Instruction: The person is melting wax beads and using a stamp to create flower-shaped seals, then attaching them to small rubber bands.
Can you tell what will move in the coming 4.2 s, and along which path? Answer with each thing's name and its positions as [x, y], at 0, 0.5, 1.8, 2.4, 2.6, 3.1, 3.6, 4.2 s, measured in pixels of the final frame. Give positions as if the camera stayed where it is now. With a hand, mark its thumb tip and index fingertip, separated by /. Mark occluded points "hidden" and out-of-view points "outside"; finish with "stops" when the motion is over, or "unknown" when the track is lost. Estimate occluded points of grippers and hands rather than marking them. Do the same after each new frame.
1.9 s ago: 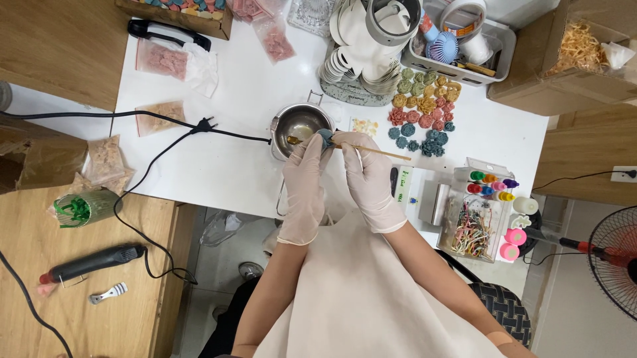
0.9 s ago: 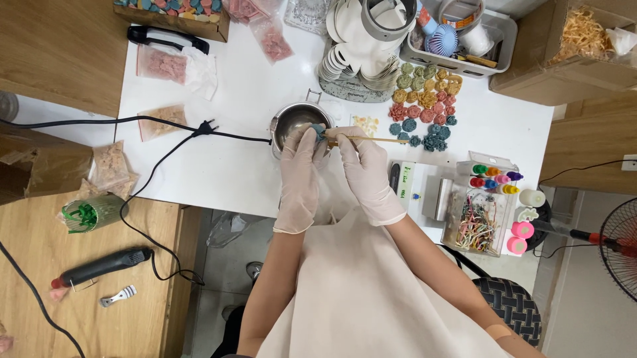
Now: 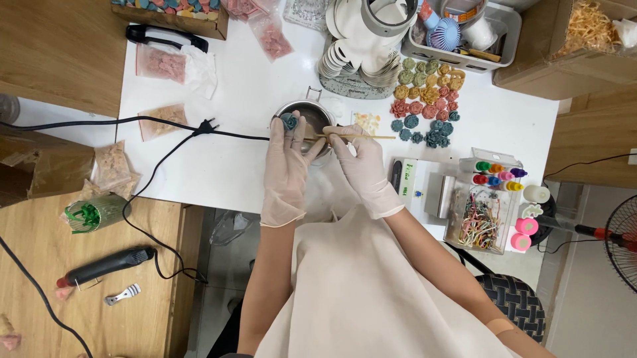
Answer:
blue wax rose: [288, 121] [283, 116] [285, 116] [280, 116] [286, 116] [288, 119] [297, 123] [304, 124]
wooden stick: [356, 136] [337, 152] [341, 160] [341, 160] [338, 159] [343, 149] stops
left hand: [275, 123]/[283, 117] [273, 119]/[279, 110] [275, 119]/[283, 112] [269, 119]/[277, 112] [274, 119]/[282, 111] [277, 121]/[285, 113] [285, 124]/[296, 119] [295, 125]/[302, 121]
right hand: [334, 139]/[328, 130] [329, 153]/[321, 141] [329, 159]/[320, 147] [332, 158]/[324, 145] [326, 161]/[318, 148] [334, 151]/[327, 142] [327, 148]/[327, 140] [326, 150]/[326, 141]

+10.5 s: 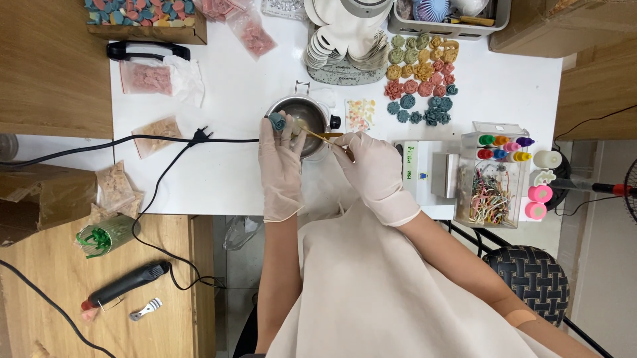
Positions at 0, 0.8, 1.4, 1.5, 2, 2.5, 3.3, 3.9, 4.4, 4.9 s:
blue wax rose: [277, 121] [269, 121] [288, 130] [292, 134] [347, 163] [432, 204] [447, 162] stops
wooden stick: [330, 142] [326, 151] [362, 138] [356, 136] [368, 150] stops
left hand: [264, 123]/[273, 118] [257, 125]/[266, 116] [271, 129]/[284, 122] [274, 131]/[286, 125] [326, 147]/[346, 147] [418, 185]/[421, 182] [438, 167]/[439, 151] [433, 177]/[436, 153] [444, 192]/[446, 170] [441, 197]/[444, 176]
right hand: [335, 148]/[344, 146] [335, 161]/[342, 161] [360, 152]/[369, 153] [355, 151]/[363, 153] [367, 177]/[377, 177] [540, 254]/[521, 245] [529, 214]/[544, 200] [549, 208]/[562, 199] [525, 190]/[536, 184] [509, 187]/[520, 186]

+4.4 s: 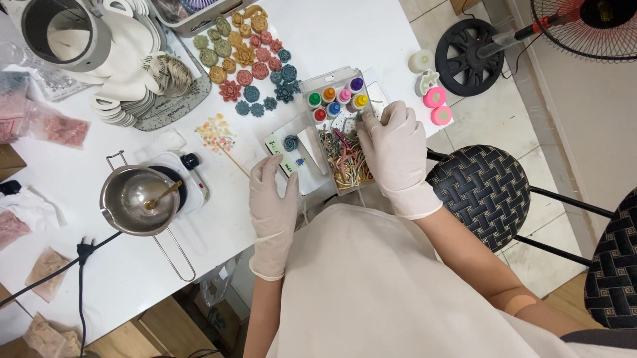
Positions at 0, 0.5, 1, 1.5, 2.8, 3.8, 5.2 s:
short thin wick: hidden hidden hidden [346, 176] [340, 186] [347, 190] [335, 193]
left hand: [293, 176]/[278, 156] [292, 183]/[279, 164] [292, 187]/[282, 167] [341, 182]/[344, 165] [333, 191]/[331, 186] [341, 199]/[338, 185] [307, 193]/[305, 182]
right hand: [359, 129]/[363, 117] [352, 132]/[360, 125] [351, 129]/[358, 125] [350, 180]/[349, 180] [347, 194]/[346, 189] [355, 194]/[355, 188] [351, 195]/[352, 187]

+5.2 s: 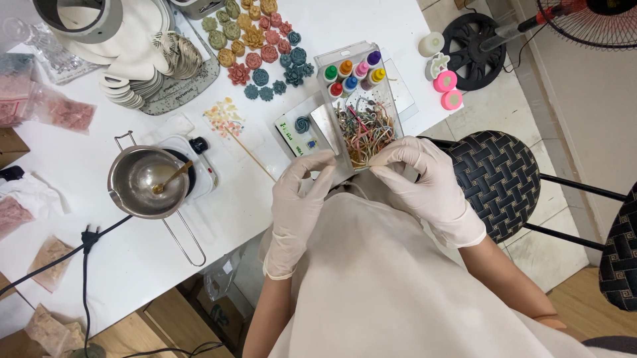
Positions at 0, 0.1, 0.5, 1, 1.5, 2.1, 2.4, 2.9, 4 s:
blue wax rose: [302, 124] [302, 124] [302, 124] [310, 132] [319, 140] [326, 142] [329, 143] [332, 146] [327, 147]
short thin wick: [360, 170] [365, 169] [368, 161] [339, 143] [333, 145] [335, 146] [335, 147] hidden hidden
left hand: [330, 172]/[328, 160] [320, 159]/[310, 141] [312, 141]/[292, 111] [321, 144]/[307, 116] [328, 151]/[315, 121] [331, 157]/[322, 125] [330, 157]/[325, 124] [332, 159]/[327, 128] [337, 161]/[322, 129]
right hand: [376, 172]/[378, 164] [378, 170]/[380, 162] [381, 162]/[383, 155] [348, 150]/[352, 143] [339, 149]/[346, 144] [344, 152]/[345, 143] [342, 152]/[345, 142] [343, 154]/[347, 142] [336, 172]/[340, 131]

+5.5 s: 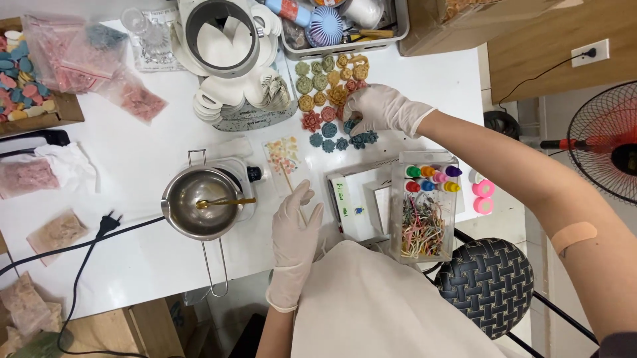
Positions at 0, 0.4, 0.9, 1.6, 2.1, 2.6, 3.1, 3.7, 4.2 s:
blue wax flower: [367, 124] [367, 124] [367, 124] [367, 124] [367, 124] [367, 124] [377, 124] [394, 131] [475, 126]
left hand: [320, 210]/[307, 183] [320, 204]/[307, 177] [324, 203]/[311, 177] [331, 198]/[321, 173] [332, 200]/[322, 174] [333, 201]/[323, 175] [336, 203]/[326, 178] [339, 216]/[330, 191] [340, 228]/[334, 202]
right hand: [353, 135]/[347, 120] [350, 137]/[341, 123] [348, 135]/[336, 120] [370, 125]/[366, 103] [368, 124]/[369, 102] [382, 124]/[379, 114] [384, 120]/[370, 118] [390, 133]/[392, 125] [458, 126]/[477, 95]

